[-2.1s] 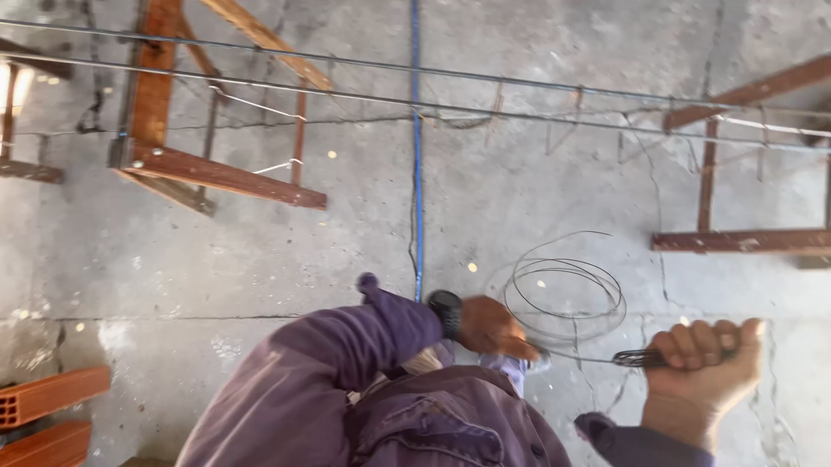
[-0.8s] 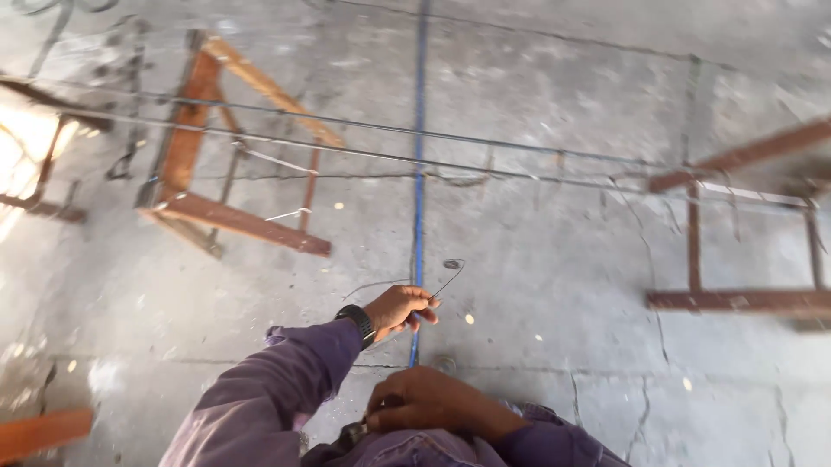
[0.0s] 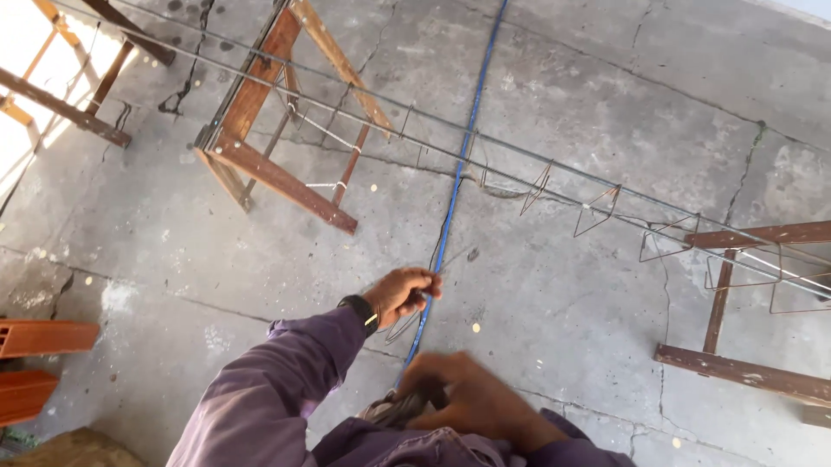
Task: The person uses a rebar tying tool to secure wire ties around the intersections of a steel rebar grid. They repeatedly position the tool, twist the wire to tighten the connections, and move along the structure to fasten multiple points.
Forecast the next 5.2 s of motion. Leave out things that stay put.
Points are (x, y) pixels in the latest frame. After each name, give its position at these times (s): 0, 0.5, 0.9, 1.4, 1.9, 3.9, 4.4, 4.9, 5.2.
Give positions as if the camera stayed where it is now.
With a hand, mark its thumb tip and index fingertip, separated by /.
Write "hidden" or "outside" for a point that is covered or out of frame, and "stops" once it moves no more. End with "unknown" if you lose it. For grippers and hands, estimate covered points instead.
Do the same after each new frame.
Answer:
long steel pincers: (403, 405) (569, 268) (486, 316) (494, 344) (516, 350) (370, 282) (360, 295) (332, 336) (326, 365)
tie wire with folded bundle end: (470, 256) (463, 193) (435, 204) (423, 195) (429, 198) outside (27, 407) (69, 400) (98, 394)
round coil of wire: (405, 324) (415, 295) (424, 270) (434, 238) (442, 242) hidden hidden (246, 243) (261, 251)
left hand: (427, 282)/(437, 284) (436, 249)/(444, 250) (432, 247)/(437, 254) (449, 261)/(457, 269) (465, 276)/(474, 280) (202, 333)/(220, 334) (203, 324)/(217, 328) (203, 323)/(218, 324) (184, 344)/(204, 341)
right hand: (405, 421)/(402, 399) (517, 304)/(508, 329) (489, 360)/(474, 358) (513, 390)/(489, 369) (546, 399)/(520, 371) (404, 341)/(406, 338) (395, 369)/(394, 363) (353, 388)/(386, 397) (347, 406)/(350, 431)

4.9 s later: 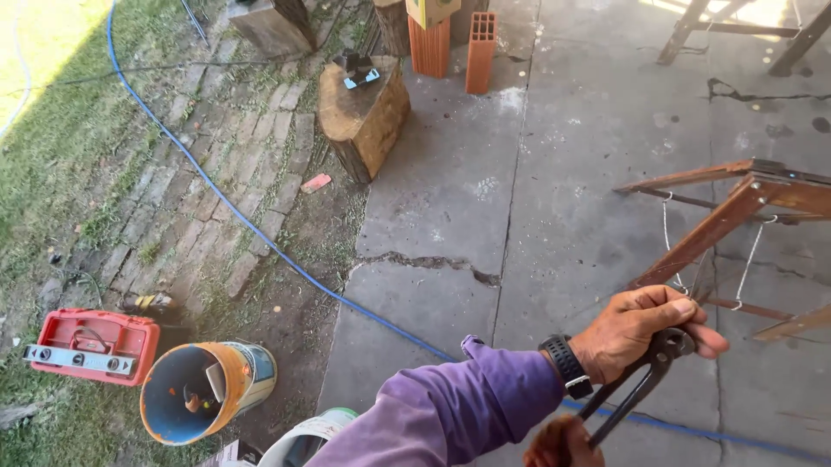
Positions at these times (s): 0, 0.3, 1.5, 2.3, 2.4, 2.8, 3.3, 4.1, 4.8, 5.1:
long steel pincers: (626, 392) (624, 412) (631, 448) (621, 446) (618, 445) (676, 440) outside outside outside outside
tie wire with folded bundle end: (614, 206) (632, 235) hidden (683, 240) (619, 265) (515, 298) (630, 365) (698, 412) (770, 462) outside
round coil of wire: (704, 275) (693, 293) (666, 336) hidden hidden hidden hidden (718, 363) stops
left hand: (692, 301)/(691, 316) (706, 312)/(706, 329) (653, 335)/(661, 350) (606, 295)/(608, 310) (590, 299)/(591, 311) (521, 302)/(522, 310) (575, 372)/(573, 375) outside outside outside
right hand: (575, 421)/(560, 452) (593, 447)/(555, 440) outside (612, 458)/outside (607, 456)/outside (666, 441)/(640, 438) outside outside outside outside

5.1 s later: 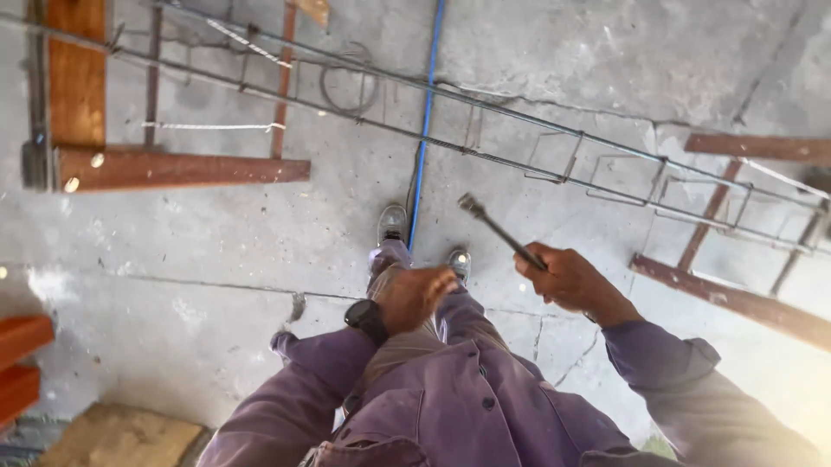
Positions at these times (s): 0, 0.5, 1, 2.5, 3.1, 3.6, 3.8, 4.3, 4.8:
long steel pincers: (509, 239) (582, 266) (658, 287) (600, 160) (597, 157) (606, 137) (605, 145) (576, 183) (600, 173)
tie wire with folded bundle end: (409, 289) (449, 219) (495, 216) (553, 173) (509, 152) (522, 148) (498, 137) (474, 138) (459, 135)
left hand: (455, 284)/(455, 285) (434, 234)/(440, 234) (482, 235)/(483, 234) (551, 183)/(552, 166) (560, 176)/(561, 157) (560, 175)/(561, 167) (561, 174)/(562, 166) stops
right hand: (516, 266)/(523, 279) (566, 271)/(557, 284) (643, 278)/(628, 292) (577, 163)/(574, 162) (576, 159)/(572, 156) (592, 136)/(579, 136) (582, 152)/(573, 157) (570, 186)/(578, 186) (580, 178)/(577, 178)

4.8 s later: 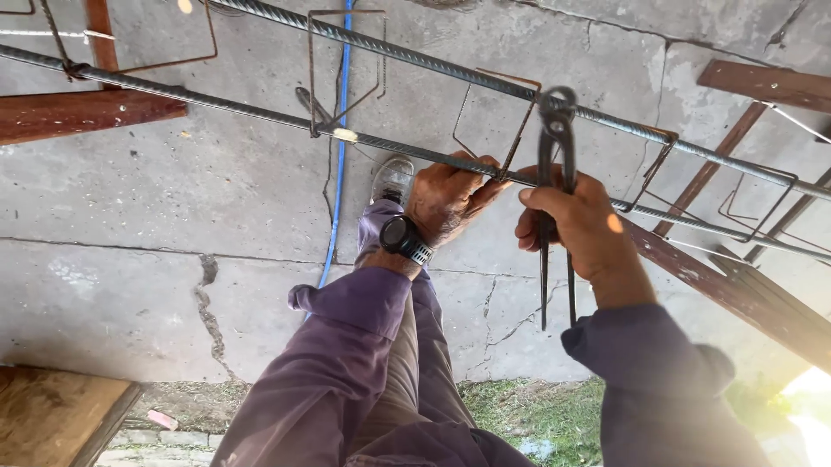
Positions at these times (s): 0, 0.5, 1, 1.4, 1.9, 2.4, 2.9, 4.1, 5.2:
long steel pincers: (557, 188) (552, 189) (551, 189) (547, 203) (510, 212) (516, 231) (513, 275) (654, 222) (668, 261)
tie wire with folded bundle end: (314, 106) (322, 129) (341, 112) (318, 113) (342, 182) (486, 187) (491, 195) (632, 396) (635, 394)
left hand: (503, 177)/(495, 167) (499, 174)/(495, 161) (497, 181)/(502, 161) (500, 182)/(496, 163) (488, 186)/(491, 162) (487, 208)/(491, 182) (501, 206)/(496, 207) (523, 175)/(482, 189) (580, 222)/(522, 170)
right hand: (522, 196)/(520, 187) (527, 191)/(523, 184) (532, 174)/(519, 146) (527, 189)/(528, 164) (497, 215)/(501, 194) (507, 227)/(502, 190) (494, 266)/(483, 271) (605, 231)/(591, 221) (650, 260)/(632, 251)

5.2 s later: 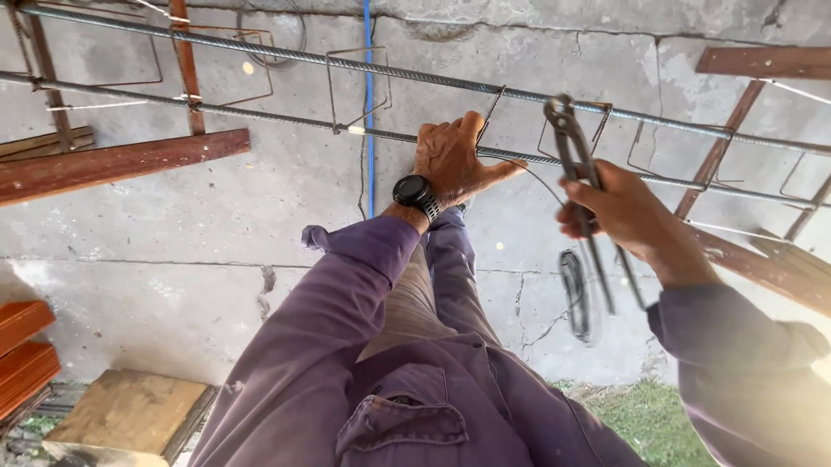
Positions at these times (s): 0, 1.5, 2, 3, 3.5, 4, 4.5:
long steel pincers: (584, 188) (529, 224) (520, 239) (507, 238) (498, 234) (505, 237) (500, 241)
tie wire with folded bundle end: (574, 292) (568, 292) (554, 316) (535, 331) (526, 338) (533, 328) (542, 316)
left hand: (521, 170)/(477, 139) (521, 176)/(478, 130) (504, 200)/(480, 130) (506, 162)/(505, 194) (513, 158)/(509, 194) (531, 182)/(512, 214) (526, 196)/(510, 208)
right hand: (569, 187)/(562, 186) (530, 224)/(508, 245) (521, 251)/(517, 274) (508, 282)/(520, 260) (493, 302)/(500, 292) (494, 287)/(503, 284) (502, 277)/(491, 259)

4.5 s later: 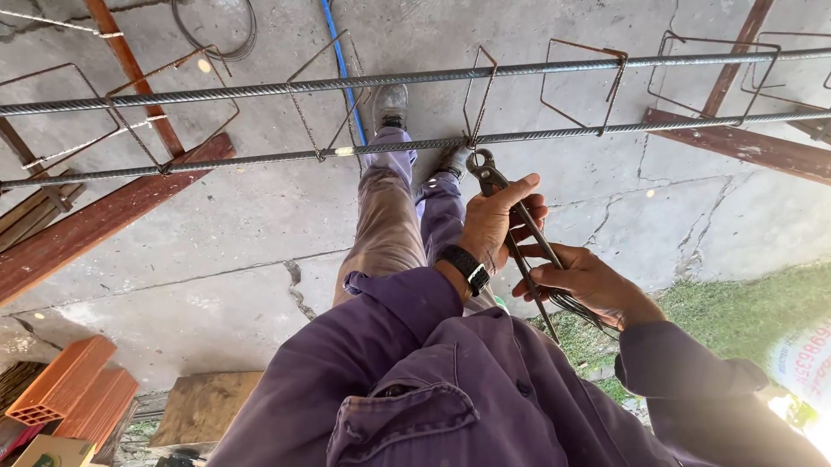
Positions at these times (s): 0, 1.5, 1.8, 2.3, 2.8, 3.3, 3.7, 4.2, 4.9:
long steel pincers: (519, 233) (515, 231) (512, 232) (513, 230) (513, 230) (510, 222) (502, 224) stops
tie wire with folded bundle end: (578, 307) (565, 325) (560, 335) (572, 323) (574, 329) (571, 327) (563, 338) stops
left hand: (540, 180)/(524, 194) (535, 174)/(516, 185) (533, 173)/(515, 187) (481, 115)/(443, 137) (492, 99)/(456, 125) (494, 106)/(457, 134) (493, 110)/(457, 140) (494, 112)/(459, 146) (498, 117)/(463, 155)
right hand: (529, 274)/(513, 251) (530, 265)/(498, 250) (519, 260)/(493, 258) (527, 250)/(498, 246) (539, 245)/(499, 234) (532, 246)/(490, 227) (529, 242)/(490, 238) (506, 234)/(479, 259) (516, 214)/(480, 238)

